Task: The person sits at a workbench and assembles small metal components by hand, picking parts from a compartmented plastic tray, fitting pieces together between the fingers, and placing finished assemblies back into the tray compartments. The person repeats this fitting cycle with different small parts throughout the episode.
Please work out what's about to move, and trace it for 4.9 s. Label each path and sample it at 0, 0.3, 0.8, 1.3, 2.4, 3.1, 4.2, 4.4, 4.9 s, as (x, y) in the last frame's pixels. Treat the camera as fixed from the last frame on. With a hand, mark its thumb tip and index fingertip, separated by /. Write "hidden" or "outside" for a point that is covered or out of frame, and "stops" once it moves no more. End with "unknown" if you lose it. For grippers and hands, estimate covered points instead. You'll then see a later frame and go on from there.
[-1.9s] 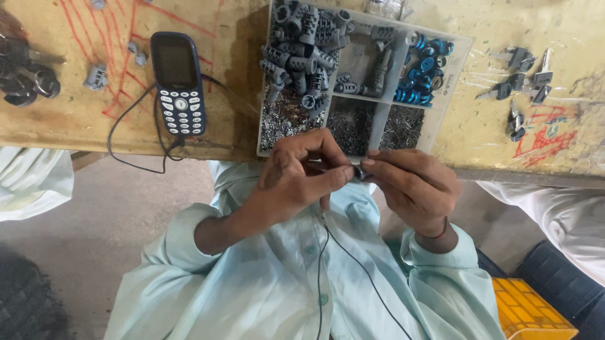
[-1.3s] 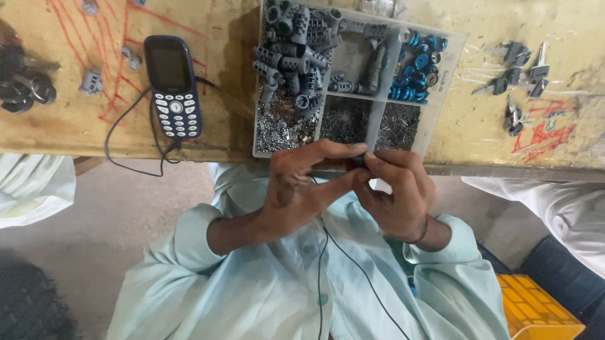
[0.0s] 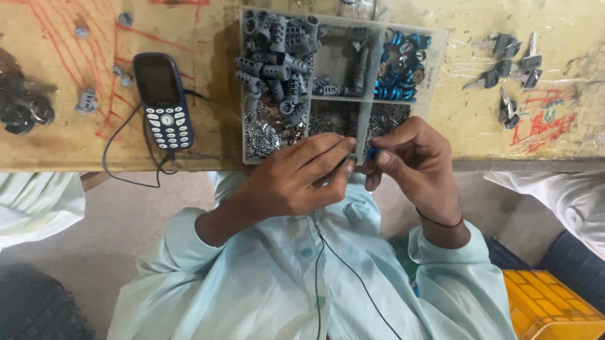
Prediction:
grey lock cylinder: (347, 162) (344, 166) (339, 172) (341, 161) (341, 167) hidden (527, 96) (465, 75) (465, 75)
blue lock cap: (372, 153) (346, 169) (351, 173) (353, 164) (351, 167) (348, 165) (526, 107) (458, 85) (458, 85)
black-headed keys on a ring: (505, 45) (505, 45) (498, 57) (492, 67) hidden (384, 167) (520, 124) (454, 100) (454, 100)
left hand: (341, 172)/(336, 170) (334, 186)/(336, 177) (347, 184)/(353, 161) (347, 175)/(355, 156) (333, 168)/(352, 154) (329, 167)/(346, 149) (311, 162)/(320, 134) (288, 152)/(283, 142) (290, 157)/(283, 149)
right hand: (374, 156)/(376, 149) (353, 172)/(362, 154) (479, 62)/(488, 45) (494, 82)/(495, 60) (461, 79)/(463, 73) (371, 163)/(388, 149) (486, 124)/(527, 92) (460, 119)/(472, 87) (344, 138)/(347, 127)

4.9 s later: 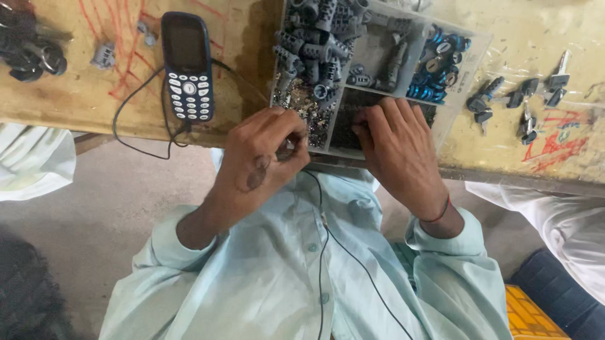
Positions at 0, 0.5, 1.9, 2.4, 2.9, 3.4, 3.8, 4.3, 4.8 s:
grey lock cylinder: (356, 70) (356, 70) (356, 70) (356, 70) (356, 70) (356, 70) (381, 104) (368, 147) (376, 154)
left hand: (304, 145)/(300, 135) (358, 151)/(366, 138) (360, 160)/(361, 150) (355, 162)/(358, 157) (352, 167)/(355, 159) (345, 160)/(348, 155) (352, 148)/(357, 146) (357, 161)/(352, 158) (369, 170)/(371, 141)
right hand: (359, 133)/(365, 122) (383, 149)/(374, 148) (400, 150)/(407, 143) (368, 168)/(374, 159) (364, 166)/(371, 161) (382, 92)/(380, 81) (396, 115)/(380, 95) (384, 155)/(370, 139) (364, 158)/(378, 130)

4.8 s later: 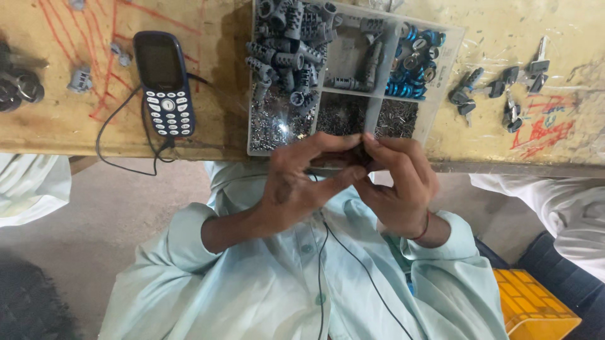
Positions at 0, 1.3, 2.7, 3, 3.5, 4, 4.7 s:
grey lock cylinder: (360, 155) (353, 165) (363, 227) (360, 201) stops
blue lock cap: hidden hidden (416, 119) (386, 203) (378, 129) (367, 196) (371, 190)
left hand: (357, 171)/(356, 141) (352, 174)/(349, 158) (357, 228)/(356, 226) (352, 207)/(352, 193) (351, 244)/(353, 236) (353, 203)/(352, 191) (344, 203)/(344, 187)
right hand: (352, 159)/(362, 131) (365, 173)/(371, 159) (419, 126)/(426, 124) (399, 198)/(405, 190) (381, 122)/(385, 117) (377, 196)/(382, 185) (378, 191)/(380, 179)

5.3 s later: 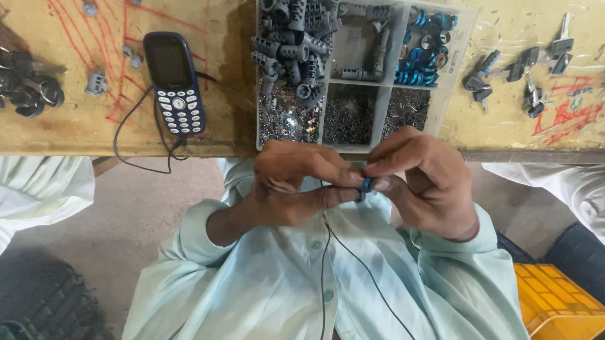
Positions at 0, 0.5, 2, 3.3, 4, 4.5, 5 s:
grey lock cylinder: (492, 59) (492, 59) (492, 59) (492, 59) (474, 138) (414, 126) (360, 116)
blue lock cap: (484, 69) (484, 69) (484, 69) (484, 69) hidden hidden (367, 122)
black-headed keys on a ring: (476, 87) (476, 87) (476, 87) (476, 87) (500, 100) (391, 149) (379, 139)
grey lock cylinder: (360, 191) (360, 200) (371, 167) (356, 180) (360, 170) (353, 165) (360, 159)
blue lock cap: (367, 183) (400, 182) (387, 168) (367, 182) (374, 171) (367, 165) (372, 156)
left hand: (352, 194)/(353, 182) (348, 205)/(345, 190) (357, 179)/(359, 176) (370, 182)/(368, 164) (372, 177)/(372, 155) (362, 177)/(362, 149) (369, 175)/(363, 145)
right hand: (372, 182)/(379, 174) (411, 179)/(412, 164) (390, 175)/(393, 152) (504, 103)/(512, 99) (486, 108)/(503, 94) (362, 177)/(415, 150) (359, 171)/(394, 131)

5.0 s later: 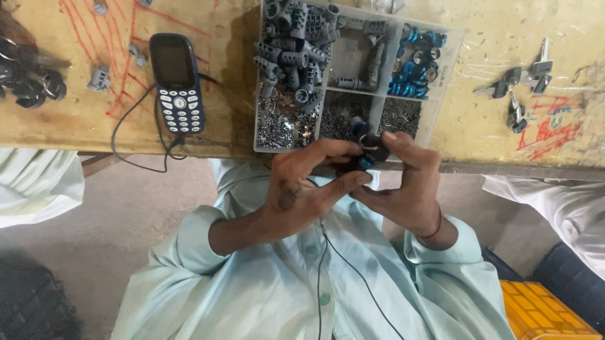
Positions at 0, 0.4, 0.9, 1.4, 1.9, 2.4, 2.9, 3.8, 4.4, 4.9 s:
grey lock cylinder: (354, 124) (342, 127) (344, 115) hidden hidden hidden hidden hidden hidden hidden
blue lock cap: (361, 130) (349, 134) (353, 122) hidden hidden hidden hidden hidden hidden hidden
left hand: (362, 181)/(357, 151) (360, 178)/(348, 151) (359, 170)/(346, 148) (307, 158)/(307, 160) (316, 144)/(317, 137) (378, 213)/(390, 181) (374, 214)/(383, 173) (333, 175)/(330, 168) (291, 141)/(291, 136) (300, 138)/(294, 132)
right hand: (352, 178)/(387, 140) (369, 168)/(381, 157) (361, 167)/(387, 141) (439, 100)/(536, 36) (423, 165)/(512, 107) (406, 188)/(522, 138) (414, 188)/(514, 141) (404, 178)/(488, 134) (349, 136)/(354, 129) (384, 136)/(373, 119)

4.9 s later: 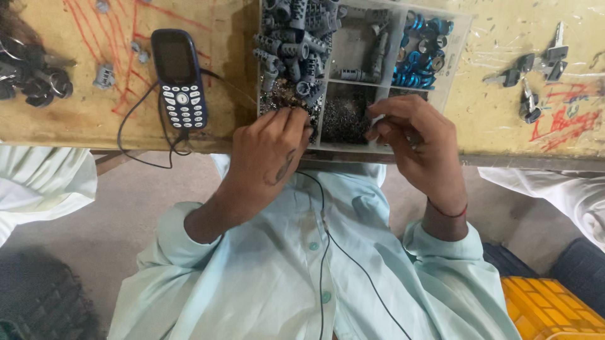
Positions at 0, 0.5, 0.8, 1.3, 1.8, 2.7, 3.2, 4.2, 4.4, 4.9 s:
left hand: (304, 133)/(298, 126) (298, 134)/(291, 128) (293, 134)/(297, 121) (310, 138)/(314, 126) (342, 145)/(348, 132) (338, 147)/(344, 135) (342, 150)/(342, 135) (350, 161)/(346, 153) (351, 159)/(349, 150) (349, 161)/(352, 152)
right hand: (389, 129)/(378, 111) (440, 121)/(443, 95) (462, 119)/(459, 98) (342, 137)/(346, 126) (362, 150)/(362, 142) (363, 146)/(363, 133) (358, 147)/(364, 139) (414, 124)/(419, 115) (414, 129)/(420, 125) (360, 163)/(366, 155)

